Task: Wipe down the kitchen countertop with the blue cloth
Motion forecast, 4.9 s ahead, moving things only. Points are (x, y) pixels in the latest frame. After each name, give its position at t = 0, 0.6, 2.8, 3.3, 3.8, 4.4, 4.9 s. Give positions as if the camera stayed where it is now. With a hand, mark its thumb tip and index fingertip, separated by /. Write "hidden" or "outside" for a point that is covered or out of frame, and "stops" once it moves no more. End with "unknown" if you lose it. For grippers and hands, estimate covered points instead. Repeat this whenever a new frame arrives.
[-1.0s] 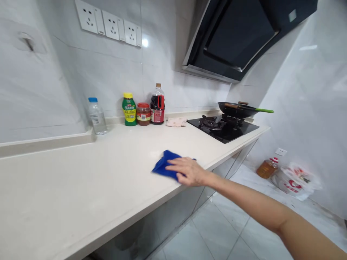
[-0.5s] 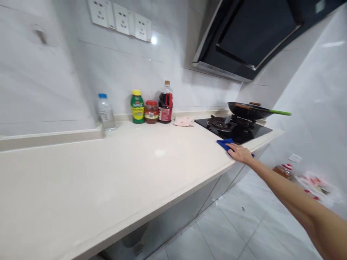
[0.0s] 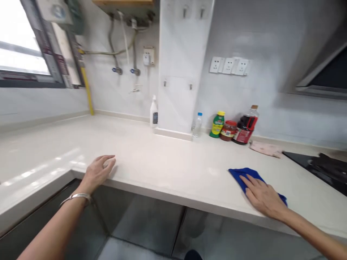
blue cloth: (251, 183) (139, 165) hidden hidden (45, 188) hidden hidden
right hand: (247, 188)/(241, 177) (130, 177)/(129, 166) unknown

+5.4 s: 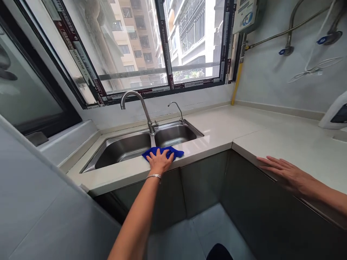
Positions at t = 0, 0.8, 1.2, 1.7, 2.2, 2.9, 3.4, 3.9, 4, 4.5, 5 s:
blue cloth: (163, 153) (104, 173) (152, 156) (207, 139) (223, 129) (248, 135) outside outside (318, 182) (249, 136) outside
left hand: (172, 155)/(167, 152) (116, 167)/(105, 172) (161, 158)/(153, 155) (212, 146)/(206, 140) (229, 132)/(222, 129) (255, 143)/(248, 137) outside outside (303, 187)/(311, 179) (247, 139)/(243, 138) (345, 196)/outside
right hand: (277, 177)/(257, 168) (277, 177)/(267, 159) (277, 175)/(262, 158) (278, 175)/(263, 156) (278, 175)/(263, 155) (290, 162)/(280, 155) outside outside outside outside outside

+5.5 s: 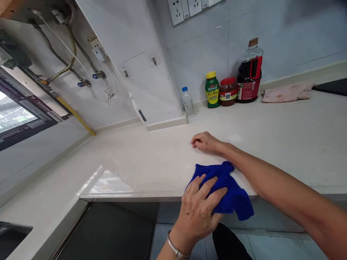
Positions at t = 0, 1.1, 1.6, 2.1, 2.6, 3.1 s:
blue cloth: (222, 189) hidden (132, 145) (158, 130) (195, 125) (209, 143)
right hand: (197, 143)/(192, 146) (199, 141)/(197, 145) (200, 143)/(195, 145) (201, 141)/(196, 144) (203, 127)/(200, 127) (197, 135)/(196, 131)

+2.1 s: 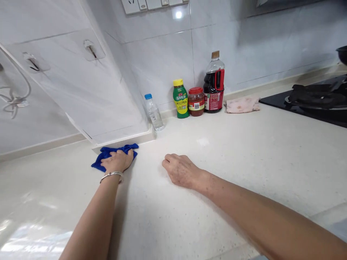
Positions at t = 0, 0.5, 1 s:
blue cloth: (114, 155) (166, 144) (185, 170)
left hand: (132, 150)/(117, 154) (179, 156)/(176, 145) (166, 190)/(166, 174)
right hand: (175, 168)/(169, 172) (175, 150)/(172, 148) (169, 162)/(168, 154)

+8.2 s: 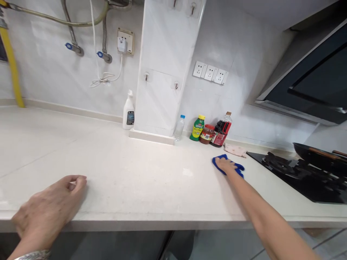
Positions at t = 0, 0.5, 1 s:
blue cloth: (227, 165) (171, 155) (143, 149)
right hand: (219, 159)/(224, 160) (161, 151)/(165, 150) (130, 147)/(135, 144)

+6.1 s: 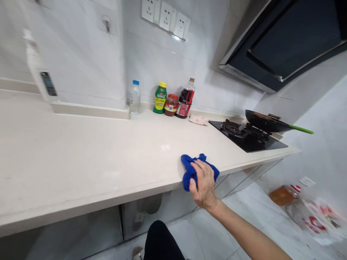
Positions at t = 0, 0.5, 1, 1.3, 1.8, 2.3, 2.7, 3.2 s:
blue cloth: (198, 170) (132, 193) outside outside outside hidden hidden hidden
right hand: (193, 180)/(192, 164) (105, 213)/(101, 192) outside outside unknown

